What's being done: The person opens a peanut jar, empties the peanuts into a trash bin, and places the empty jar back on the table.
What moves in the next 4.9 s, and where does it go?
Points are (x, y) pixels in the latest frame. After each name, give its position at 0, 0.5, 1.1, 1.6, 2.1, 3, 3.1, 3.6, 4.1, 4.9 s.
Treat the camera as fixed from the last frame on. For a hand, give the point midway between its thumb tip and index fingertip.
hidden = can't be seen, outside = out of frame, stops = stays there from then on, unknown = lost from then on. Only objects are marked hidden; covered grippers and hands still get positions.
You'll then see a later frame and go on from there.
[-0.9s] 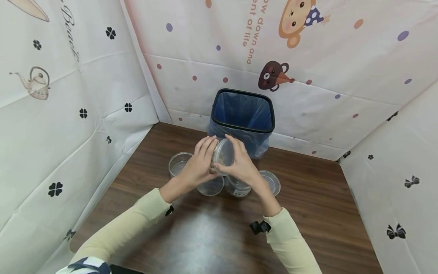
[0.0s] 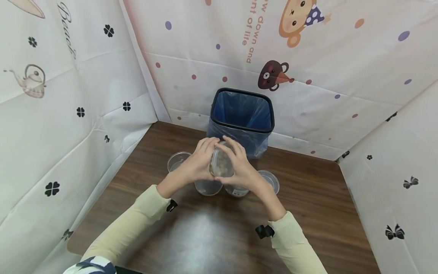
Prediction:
clear plastic jar: (217, 162) (220, 156) (218, 162) (218, 160) (219, 161) (217, 161) (217, 162) (216, 163) (215, 163) (202, 154)
translucent round plastic lid: (223, 161) (227, 155) (225, 162) (244, 166) (261, 165) (294, 170) (296, 172) (301, 180) (305, 185) (308, 188)
pile of pale peanuts: hidden hidden (218, 165) (218, 164) (219, 165) (216, 166) (217, 167) (215, 167) (214, 166) (203, 157)
left hand: (220, 160) (220, 156) (220, 163) (217, 162) (216, 164) (214, 165) (214, 165) (213, 165) (212, 165) (200, 156)
right hand: (218, 161) (225, 147) (221, 165) (239, 162) (258, 160) (300, 167) (301, 170) (307, 182) (310, 188) (280, 134)

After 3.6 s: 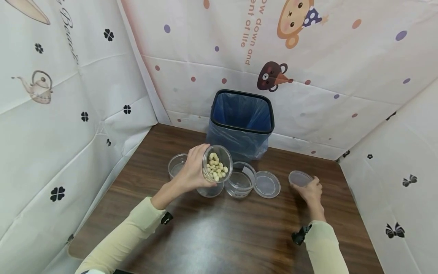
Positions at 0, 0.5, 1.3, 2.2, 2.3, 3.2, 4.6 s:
clear plastic jar: (216, 164) (215, 164) (202, 155) (195, 132) (197, 127) (213, 94) (223, 94)
translucent round plastic lid: (301, 180) (306, 185) (309, 188) stops
pile of pale peanuts: (216, 168) (214, 168) (203, 158) (195, 136) (196, 132) (211, 103) (224, 106)
left hand: (214, 167) (212, 167) (200, 158) (193, 134) (194, 129) (213, 95) (222, 94)
right hand: (308, 182) (310, 188) (280, 135) (274, 126) stops

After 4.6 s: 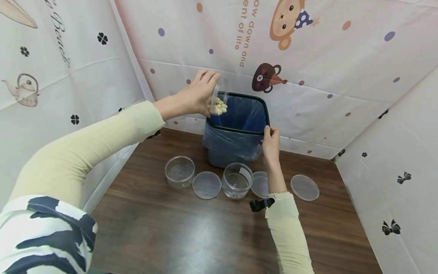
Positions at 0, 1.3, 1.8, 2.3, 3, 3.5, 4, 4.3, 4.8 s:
clear plastic jar: (218, 95) (224, 97) (225, 97) (228, 102) (223, 94) (227, 92) (232, 133) (243, 149) hidden
left hand: (217, 95) (229, 92) (227, 97) (237, 96) (235, 90) (225, 96) (229, 137) (239, 153) unknown
right hand: (269, 126) (270, 126) (270, 126) (269, 125) (269, 125) (269, 125) (284, 134) (294, 149) unknown

